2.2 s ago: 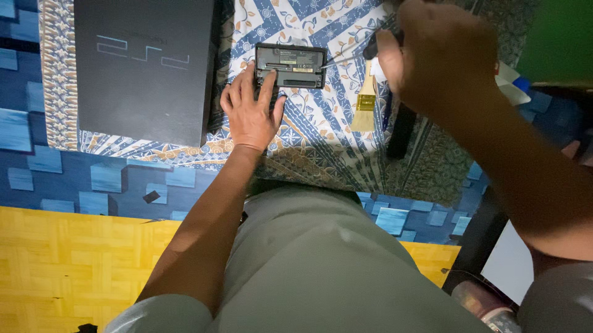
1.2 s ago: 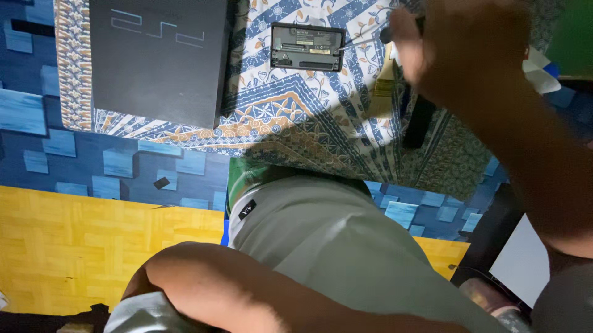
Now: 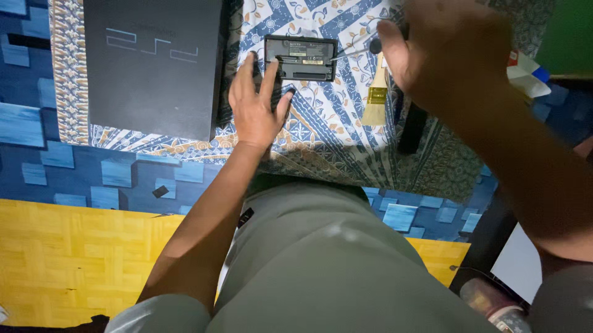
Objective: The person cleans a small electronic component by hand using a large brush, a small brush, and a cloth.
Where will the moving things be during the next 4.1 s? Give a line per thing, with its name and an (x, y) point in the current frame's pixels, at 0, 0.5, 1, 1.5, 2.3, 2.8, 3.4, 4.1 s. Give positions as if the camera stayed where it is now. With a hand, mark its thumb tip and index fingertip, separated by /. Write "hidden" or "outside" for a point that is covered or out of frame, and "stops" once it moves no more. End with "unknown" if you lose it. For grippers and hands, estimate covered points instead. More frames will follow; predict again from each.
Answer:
right hand: (391, 35)/(407, 18) (384, 36)/(407, 18) (380, 33)/(404, 8) (388, 43)/(413, 23) (382, 37)/(405, 11) (380, 46)/(406, 27) (380, 46)/(407, 31) (375, 51)/(406, 28)

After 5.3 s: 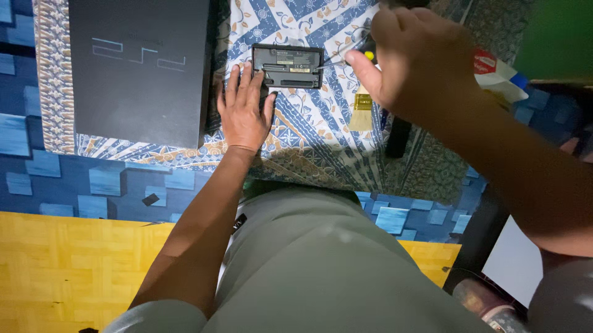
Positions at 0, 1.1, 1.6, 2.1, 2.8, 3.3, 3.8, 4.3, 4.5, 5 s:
black and yellow screwdriver: (359, 53) (413, 49) (422, 52) (390, 81) (378, 98) (381, 104) (394, 112) (402, 110) (395, 107) (386, 102)
left hand: (271, 95)/(260, 74) (330, 89)/(336, 80) (329, 94)/(334, 87) (262, 69)/(268, 66) (261, 71)/(269, 68) (269, 70)/(276, 68) (283, 81)/(290, 76) (307, 114)/(311, 104) (304, 132)/(304, 98) (305, 130)/(303, 92)
right hand: (356, 56)/(389, 41) (433, 51)/(454, 42) (448, 57)/(465, 50) (418, 78)/(424, 79) (404, 97)/(413, 97) (407, 105)/(419, 104) (419, 113)/(433, 109) (427, 115)/(438, 112) (418, 112)/(430, 109) (402, 99)/(419, 97)

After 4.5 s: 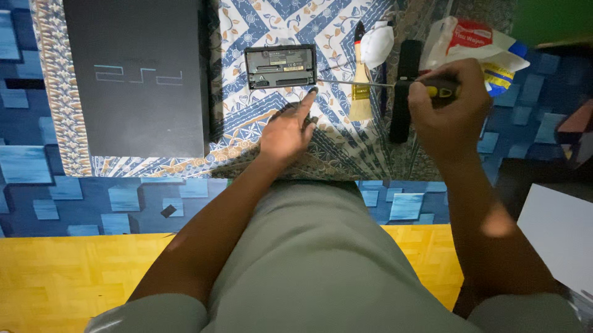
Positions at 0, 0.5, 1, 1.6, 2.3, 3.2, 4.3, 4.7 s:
black and yellow screwdriver: (397, 86) (387, 83) (382, 80) (378, 79) (358, 82) (352, 82) (352, 76) (350, 71)
right hand: (421, 88)/(433, 83) (403, 78)/(420, 74) (397, 76)/(413, 70) (392, 75)/(410, 68) (362, 85)/(381, 66) (349, 89)/(370, 67) (344, 81)/(369, 65) (340, 73)/(369, 66)

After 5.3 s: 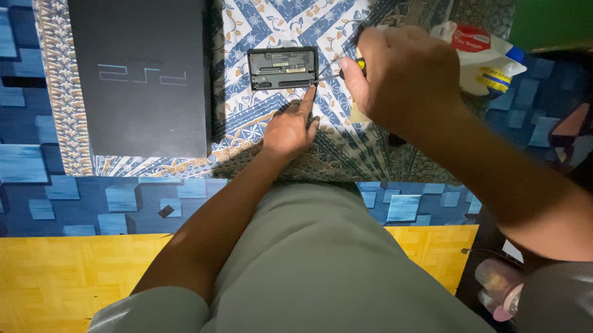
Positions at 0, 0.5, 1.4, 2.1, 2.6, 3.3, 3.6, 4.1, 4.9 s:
black and yellow screwdriver: (354, 66) (348, 64) (347, 63) (347, 67) (347, 66) (346, 68) (346, 67) (344, 65) (340, 67)
left hand: (314, 122)/(307, 87) (297, 109)/(299, 93) (261, 92)/(247, 73) (257, 90)/(247, 74) (257, 90)/(247, 73) (257, 90)/(247, 73) (257, 90)/(247, 73) (257, 89)/(248, 73) (269, 88)/(254, 70)
right hand: (348, 65)/(373, 57) (350, 62)/(375, 46) (351, 60)/(378, 45) (351, 60)/(381, 54) (354, 58)/(378, 50) (350, 59)/(383, 54) (351, 60)/(377, 47) (344, 66)/(373, 53) (343, 74)/(368, 55)

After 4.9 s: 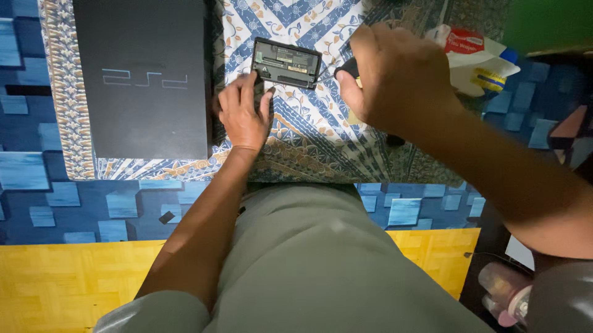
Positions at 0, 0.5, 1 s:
right hand: (344, 79)/(369, 60) (346, 90)/(356, 64) (339, 77)/(367, 64)

